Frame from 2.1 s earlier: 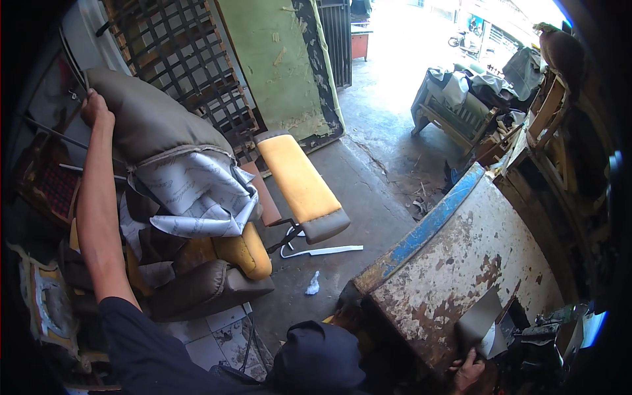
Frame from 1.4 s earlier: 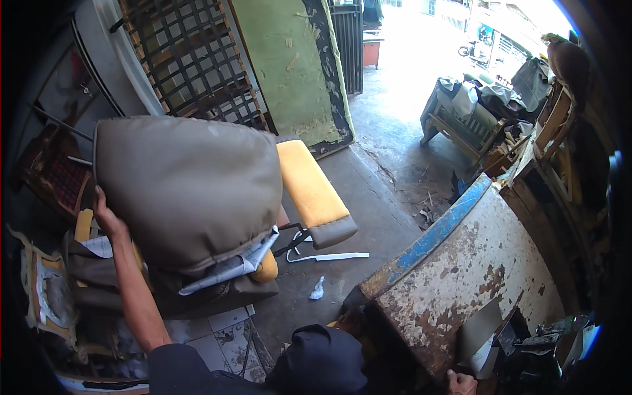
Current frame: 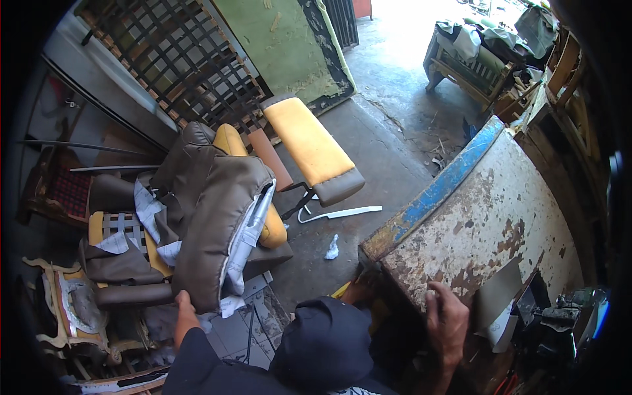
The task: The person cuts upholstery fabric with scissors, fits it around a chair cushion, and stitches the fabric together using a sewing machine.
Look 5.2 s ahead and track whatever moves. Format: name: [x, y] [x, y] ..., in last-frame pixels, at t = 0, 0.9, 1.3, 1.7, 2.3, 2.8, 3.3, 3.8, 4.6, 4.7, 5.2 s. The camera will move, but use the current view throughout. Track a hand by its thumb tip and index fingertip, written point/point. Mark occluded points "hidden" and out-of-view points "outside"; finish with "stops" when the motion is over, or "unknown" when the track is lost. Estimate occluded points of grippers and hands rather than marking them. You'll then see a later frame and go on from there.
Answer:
gray-brown leather cushion cover: [219, 229] [212, 231] [232, 235] [251, 251] [245, 270] [176, 285] [161, 188] [265, 92] [273, 81] [277, 96] [261, 186]
left hand: [179, 286]/[185, 290] [178, 275]/[174, 267] [228, 290]/[229, 281] [248, 314]/[266, 306] [228, 324]/[233, 316] [115, 308]/[109, 291] [31, 175]/[42, 170] [106, 106]/[115, 107] [204, 74]/[215, 65] [202, 94]/[214, 86] [216, 193]/[218, 192]
right hand: [430, 296]/[434, 286] [314, 287]/[312, 276] [286, 252]/[293, 254] [309, 260]/[317, 253] [300, 284]/[307, 276] [299, 288]/[299, 275] [334, 213]/[319, 207] [354, 131]/[337, 112] [318, 98]/[325, 84] [309, 129]/[326, 119] [278, 237]/[289, 242]

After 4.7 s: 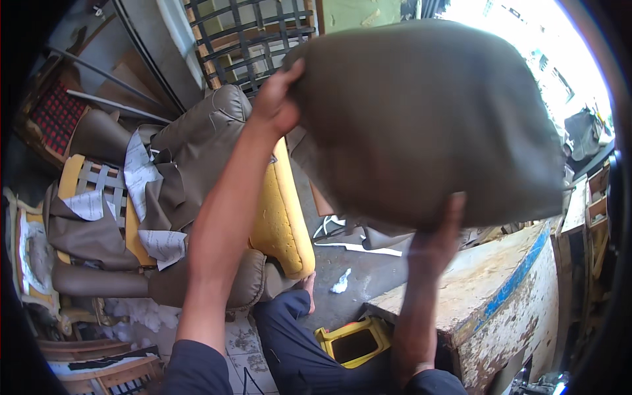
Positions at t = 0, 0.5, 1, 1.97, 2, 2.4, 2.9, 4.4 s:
gray-brown leather cushion cover: [425, 128] [293, 198] [299, 196] [292, 192] [289, 186] [307, 188] [281, 196] [246, 304]
fabric strip with white printed backing: [506, 374] [506, 374] [506, 374] [506, 374] [506, 374] [512, 364] [565, 274] [226, 179]
left hand: [300, 59]/[317, 56] [232, 188]/[234, 186] [241, 173]/[237, 177] [350, 252]/[358, 229] [345, 247]/[354, 226] [354, 224]/[356, 205] [289, 196]/[281, 176] [145, 198]/[158, 152]
right hand: [454, 198]/[454, 183] [302, 269]/[308, 273] [327, 265]/[316, 271] [394, 370]/[389, 357] [411, 384]/[407, 369] [500, 369]/[513, 372] [540, 292]/[563, 278] [261, 253]/[261, 239]

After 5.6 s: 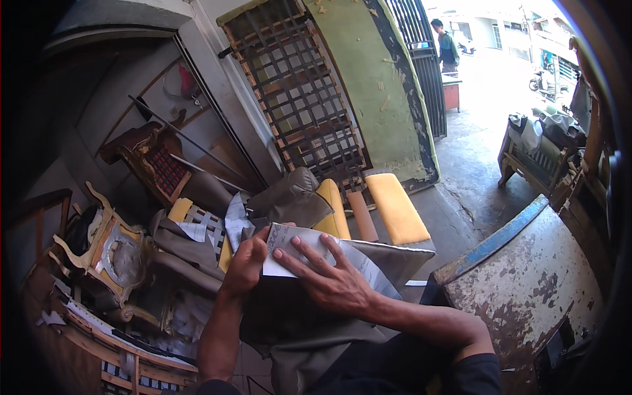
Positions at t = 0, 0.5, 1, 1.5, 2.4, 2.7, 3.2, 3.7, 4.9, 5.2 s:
gray-brown leather cushion cover: [321, 301] [310, 290] [264, 234] [463, 325] [499, 311] [503, 308] [502, 306] [504, 305] [517, 321] [501, 342]
fabric strip with white printed backing: [331, 259] [284, 258] [229, 180] [471, 326] [500, 325] [504, 318] [502, 319] [507, 316] [534, 346] [514, 388]
left hand: [264, 238]/[287, 227] [228, 224]/[237, 213] [291, 109]/[296, 99] [562, 275]/[563, 270] [560, 282]/[559, 280] [561, 279]/[561, 281] [556, 284]/[555, 288] [562, 287]/[556, 287] [568, 320]/[559, 318] [544, 370]/[542, 363]
right hand: [307, 284]/[294, 268] [316, 261]/[333, 201] [356, 312]/[364, 272] outside [520, 337]/[538, 329] [518, 343]/[533, 334] [518, 346]/[529, 338] [521, 328]/[528, 332] [522, 365]/[524, 367] outside

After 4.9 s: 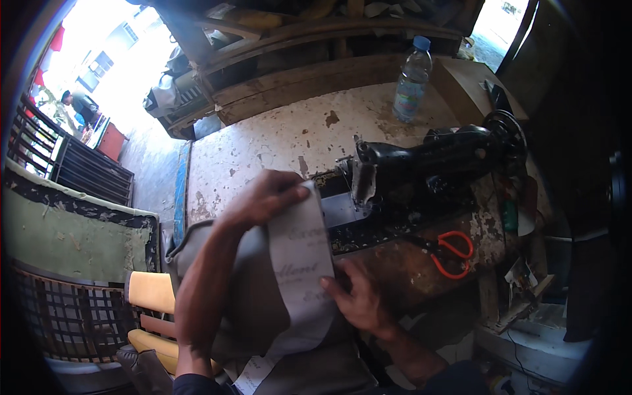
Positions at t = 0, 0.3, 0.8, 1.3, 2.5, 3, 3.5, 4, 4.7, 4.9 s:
gray-brown leather cushion cover: [255, 291] [280, 299] [279, 295] [279, 299] [276, 344] [235, 381] [220, 389] outside [182, 387] [177, 384]
fabric strip with white printed backing: [304, 267] [356, 287] [354, 282] [352, 284] [350, 375] outside outside outside outside outside
left hand: [306, 192]/[300, 199] [365, 222]/[355, 218] [351, 218]/[336, 213] [352, 219]/[339, 215] [340, 387]/[356, 382] outside outside outside outside [198, 393]/outside
right hand: [326, 279]/[334, 270] [373, 301]/[374, 298] [370, 290]/[372, 287] [369, 291]/[370, 287] [363, 323]/[360, 308] [316, 347]/[299, 343] [287, 355]/[269, 350] outside [221, 389]/[222, 390] [216, 384]/[218, 384]

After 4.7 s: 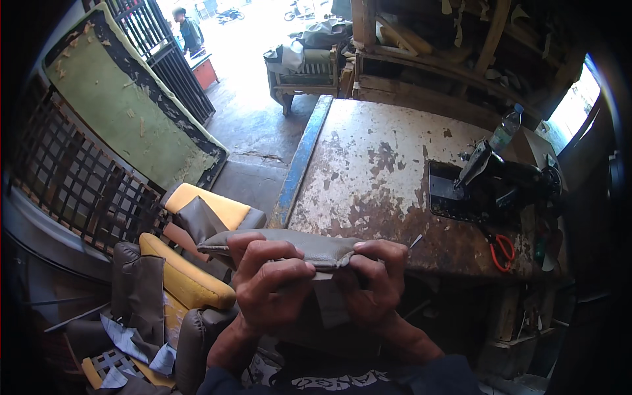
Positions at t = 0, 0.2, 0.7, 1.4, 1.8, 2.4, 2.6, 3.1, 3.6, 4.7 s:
gray-brown leather cushion cover: [291, 252] [291, 244] [293, 238] [289, 236] [290, 234] [290, 242] [287, 244] [280, 247] [280, 245] [363, 225]
fabric strip with white printed backing: [331, 299] [329, 293] [341, 287] [339, 288] [340, 286] [336, 292] [334, 296] [324, 291] [324, 289] [413, 245]
left hand: [314, 276]/[308, 266] [311, 263]/[309, 255] [317, 245]/[307, 236] [316, 242]/[310, 233] [323, 237]/[302, 228] [305, 231]/[303, 219] [303, 237]/[295, 229] [297, 242]/[291, 232] [307, 242]/[293, 218] [434, 187]/[433, 173]
right hand: [335, 269]/[352, 260] [334, 261]/[349, 254] [338, 248]/[352, 243] [334, 246]/[343, 234] [336, 241]/[348, 233] [335, 238]/[345, 231] [333, 244]/[342, 236] [329, 237]/[337, 229] [324, 229]/[332, 223] [425, 262]/[419, 259]

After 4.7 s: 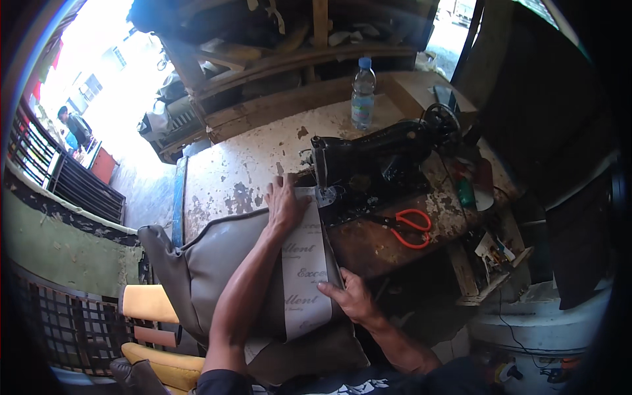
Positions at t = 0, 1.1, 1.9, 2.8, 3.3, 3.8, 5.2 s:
gray-brown leather cushion cover: [247, 276] [258, 268] stops
fabric strip with white printed backing: [306, 269] [316, 264] stops
left hand: [307, 197]/[300, 183] [312, 212]/[316, 199] [315, 217]/[319, 200] [315, 219]/[318, 202] [321, 227]/[323, 208] [324, 226]/[323, 208] [317, 216]/[318, 201]
right hand: [320, 284]/[319, 279] [337, 291]/[333, 286] [434, 96]/[437, 99] [421, 99]/[422, 97] [410, 72]/[413, 75] [333, 203]/[337, 202] [352, 188]/[349, 182]

